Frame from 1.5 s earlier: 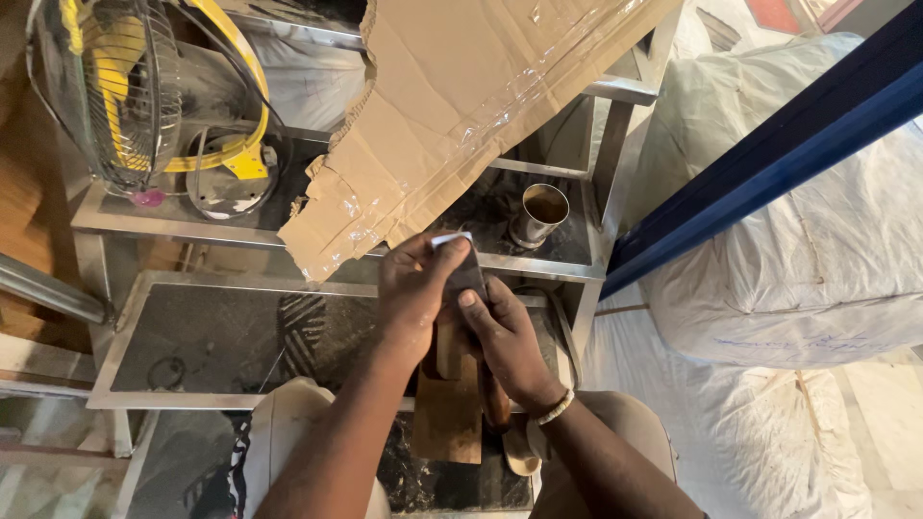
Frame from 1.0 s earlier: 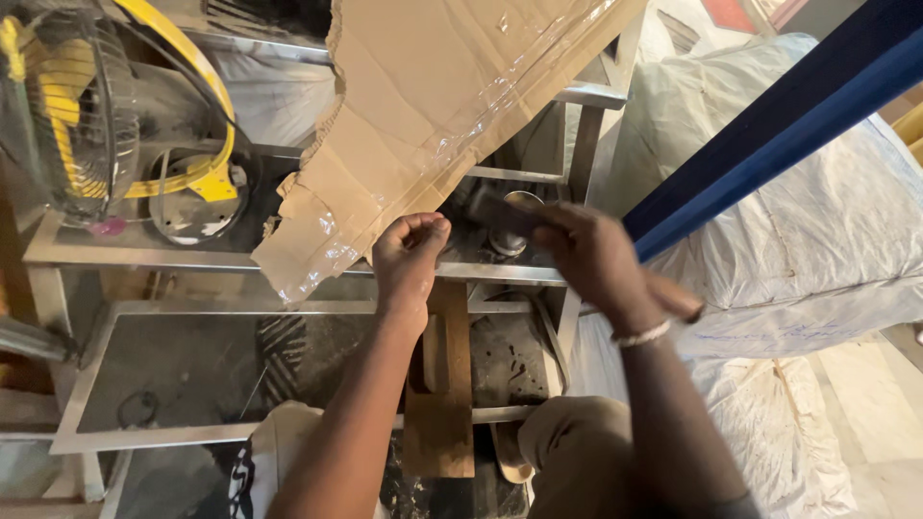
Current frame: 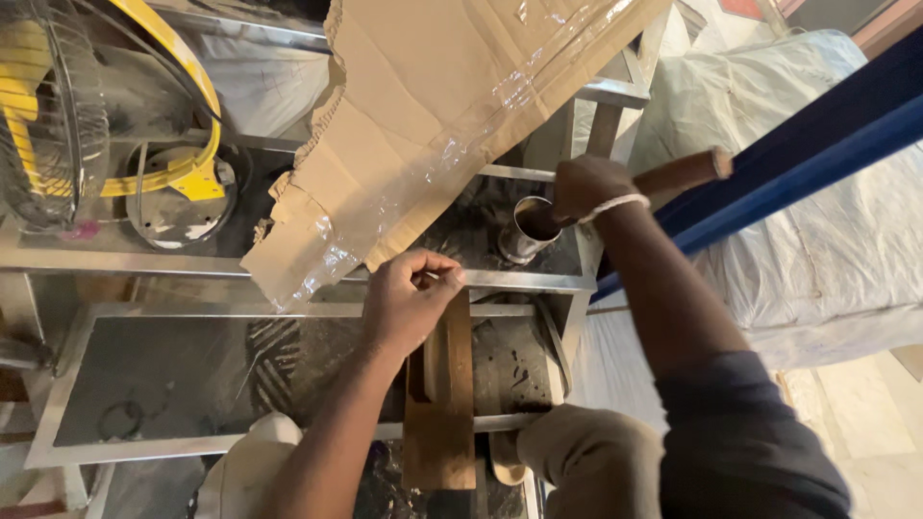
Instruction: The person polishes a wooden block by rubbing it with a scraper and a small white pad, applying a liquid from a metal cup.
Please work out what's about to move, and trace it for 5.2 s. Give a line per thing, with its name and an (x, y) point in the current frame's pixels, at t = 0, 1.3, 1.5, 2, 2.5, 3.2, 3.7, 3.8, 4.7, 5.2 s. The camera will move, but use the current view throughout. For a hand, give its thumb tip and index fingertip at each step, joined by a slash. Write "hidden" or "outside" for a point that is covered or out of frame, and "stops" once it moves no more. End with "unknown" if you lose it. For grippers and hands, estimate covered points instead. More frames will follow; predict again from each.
wide chisel with wooden handle: (613, 189) (527, 336) (540, 373) (536, 352) (530, 329) (535, 348) (540, 361) (542, 366) (543, 366) (538, 349)
left hand: (461, 274)/(454, 269) (473, 378)/(449, 334) (481, 399)/(456, 348) (483, 398)/(453, 354) (477, 383)/(438, 360) (473, 420)/(448, 360) (472, 435)/(453, 372) (469, 443)/(457, 379) (476, 431)/(451, 385) (478, 425)/(435, 394)
right hand: (564, 218)/(573, 205) (493, 347)/(470, 331) (499, 378)/(473, 361) (494, 350)/(463, 346) (485, 340)/(466, 323) (485, 356)/(463, 349) (487, 362)/(467, 360) (488, 381)/(474, 367) (495, 380)/(477, 364) (489, 355)/(469, 349)

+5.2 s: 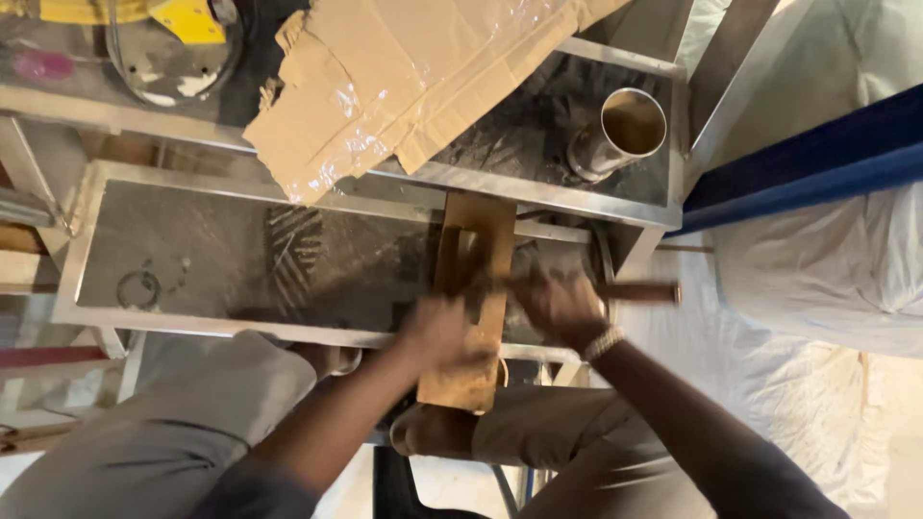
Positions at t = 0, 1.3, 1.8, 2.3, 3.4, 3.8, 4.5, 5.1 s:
wide chisel with wooden handle: (580, 290) (557, 484) (596, 495) (594, 488) (587, 489) (522, 383) (480, 358) (490, 368)
left hand: (492, 361)/(451, 317) (535, 348)/(522, 348) (613, 368)/(599, 347) (649, 436)/(677, 356) (599, 362)/(587, 339) (537, 302)/(568, 314) (508, 263)/(537, 282) (528, 272)/(556, 289)
right hand: (520, 287)/(498, 276) (564, 440)/(532, 457) (632, 448)/(586, 468) (643, 431)/(596, 446) (638, 449)/(581, 452) (608, 502)/(642, 424) unknown

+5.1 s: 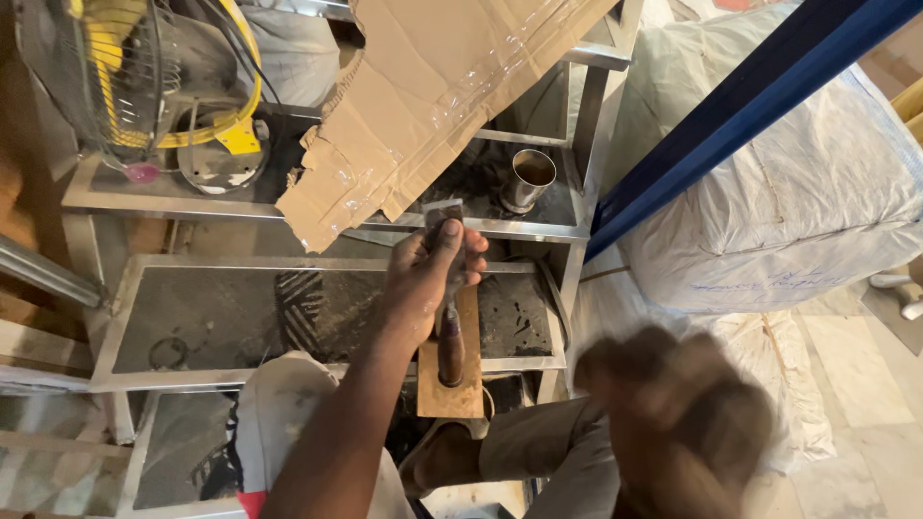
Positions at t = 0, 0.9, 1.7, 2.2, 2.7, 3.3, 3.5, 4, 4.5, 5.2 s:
wide chisel with wooden handle: (447, 288) (471, 246) (486, 248) (474, 245) (476, 247) (480, 246) (480, 244) (481, 241) (465, 248) (466, 246)
left hand: (454, 226)/(473, 240) (464, 203)/(461, 178) (452, 194)/(454, 196) (470, 209)/(464, 183) (459, 209)/(452, 179) (449, 203)/(441, 182) (445, 196)/(433, 180) (444, 188)/(443, 185) (451, 185)/(442, 196) (431, 182)/(439, 184)
right hand: (595, 432)/(616, 431) (467, 246)/(462, 258) (475, 244)/(465, 247) (466, 237)/(465, 249) (468, 238)/(459, 242) (471, 235)/(463, 239) (471, 236)/(464, 243) (471, 234)/(461, 239) (459, 242)/(450, 244) (461, 221)/(445, 228)

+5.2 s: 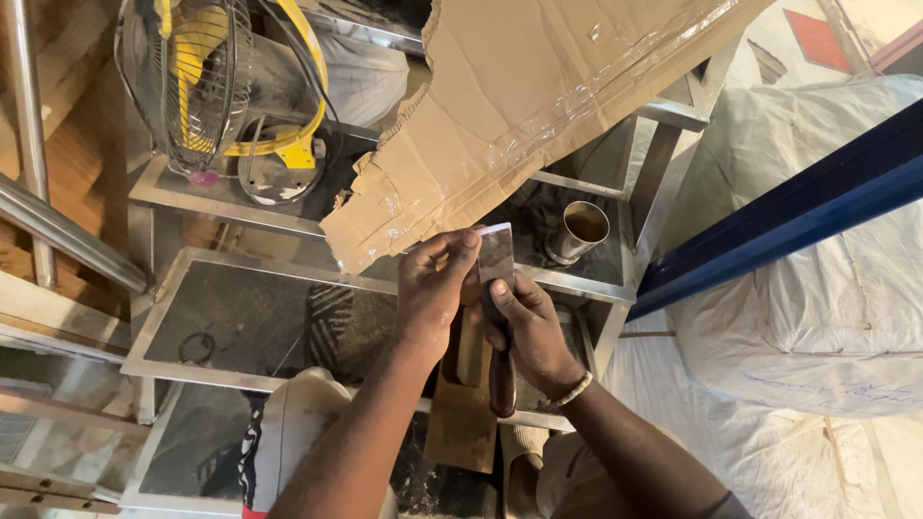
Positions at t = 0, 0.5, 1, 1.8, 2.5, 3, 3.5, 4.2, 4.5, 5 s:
wide chisel with wooden handle: (499, 311) (489, 315) (497, 310) (495, 317) (494, 314) (491, 315) (490, 316) (486, 317) (491, 311) (513, 330)
left hand: (473, 237)/(481, 239) (482, 241)/(473, 247) (467, 233)/(475, 243) (496, 253)/(484, 250) (475, 250)/(479, 250) (482, 247)/(478, 252) (483, 247)/(482, 248) (483, 248)/(481, 241) (482, 248)/(478, 224) (462, 275)/(464, 272)
right hand: (499, 283)/(480, 287) (482, 292)/(472, 301) (493, 284)/(473, 286) (486, 292)/(479, 305) (479, 294)/(470, 292) (477, 295)/(469, 297) (478, 294)/(469, 298) (479, 291)/(473, 303) (487, 290)/(479, 303) (484, 316)/(481, 320)

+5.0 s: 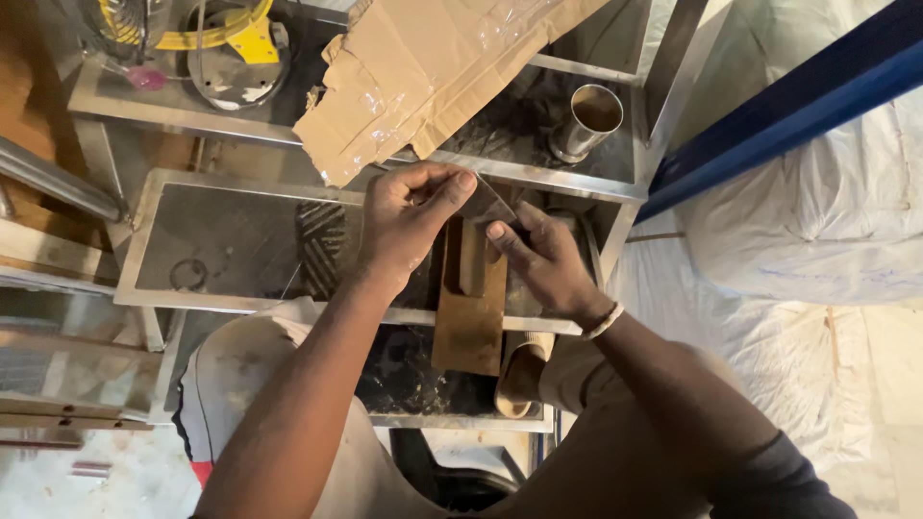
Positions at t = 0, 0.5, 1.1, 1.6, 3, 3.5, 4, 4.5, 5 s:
wide chisel with wooden handle: (526, 242) (543, 245) (539, 227) (508, 231) (508, 237) (524, 230) (502, 244) (502, 240) (498, 236)
left hand: (467, 182)/(469, 179) (473, 191)/(484, 178) (475, 176)/(476, 170) (490, 182)/(487, 142) (466, 157)/(466, 169) (457, 158)/(460, 168) (483, 175)/(468, 175) (471, 170)/(469, 162) (462, 166)/(459, 168)
right hand: (493, 228)/(490, 234) (520, 221)/(509, 222) (512, 205)/(505, 222) (499, 200)/(489, 223) (493, 210)/(485, 231) (514, 196)/(497, 207) (482, 215)/(480, 233) (491, 204)/(478, 222) (480, 209)/(467, 206)

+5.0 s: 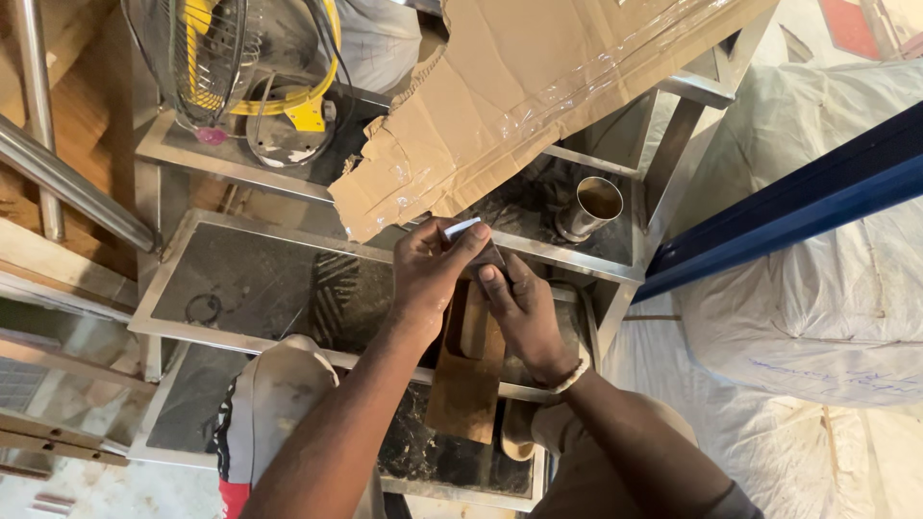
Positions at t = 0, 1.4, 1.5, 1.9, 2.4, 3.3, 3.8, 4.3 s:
wide chisel with wooden handle: (500, 296) (508, 300) (510, 298) (506, 299) (510, 298) (555, 280) (541, 274) (547, 277)
left hand: (475, 232)/(471, 233) (482, 248)/(481, 216) (482, 246)/(476, 214) (490, 251)/(488, 214) (489, 245)/(482, 216) (474, 231)/(472, 231) (529, 290)/(521, 269) (522, 307)/(513, 275)
right hand: (487, 270)/(475, 266) (496, 270)/(486, 285) (501, 267)/(490, 282) (496, 271)/(488, 285) (503, 261)/(479, 253) (494, 278)/(507, 222) (515, 260)/(532, 207) (501, 268)/(527, 213)

